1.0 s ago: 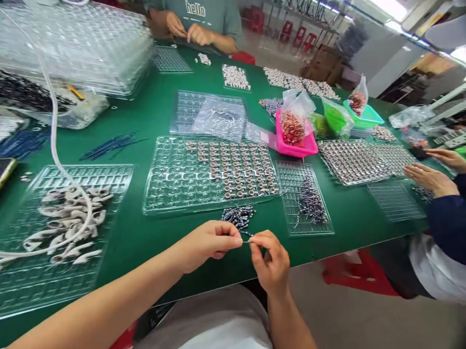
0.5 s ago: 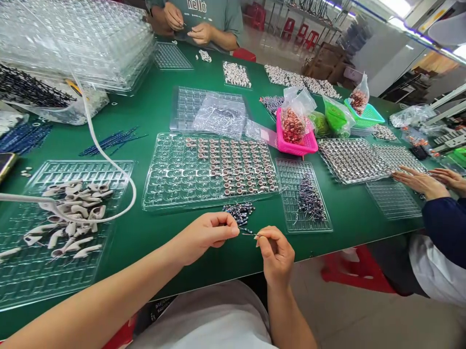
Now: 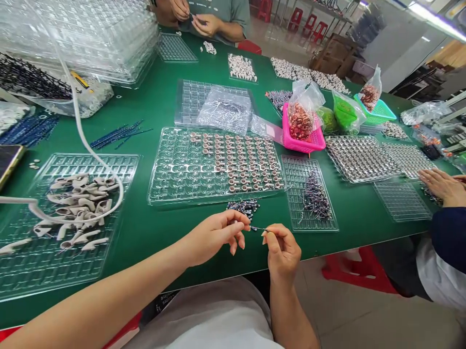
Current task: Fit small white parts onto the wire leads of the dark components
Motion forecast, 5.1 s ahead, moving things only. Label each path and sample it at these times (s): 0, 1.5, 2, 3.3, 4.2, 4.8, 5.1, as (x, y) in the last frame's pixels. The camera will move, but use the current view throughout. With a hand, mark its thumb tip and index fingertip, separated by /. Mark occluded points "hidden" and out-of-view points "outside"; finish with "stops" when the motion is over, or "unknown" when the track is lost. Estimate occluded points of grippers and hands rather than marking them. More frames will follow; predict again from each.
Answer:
white plastic shell: hidden hidden hidden (248, 231) (252, 227) (54, 183) hidden
thin pale pin: (264, 234) hidden hidden hidden hidden (250, 230) (251, 230)
left hand: (250, 225)/(248, 228) (245, 228)/(254, 221) (244, 230)/(252, 231) (246, 234)/(257, 227) (245, 229)/(248, 232) (78, 181)/(78, 176) (190, 177)/(192, 174)
right hand: (268, 233)/(267, 233) (259, 234)/(256, 234) (256, 234)/(252, 237) (254, 238)/(252, 233) (260, 234)/(257, 237) (257, 237)/(251, 236) (258, 236)/(251, 238)

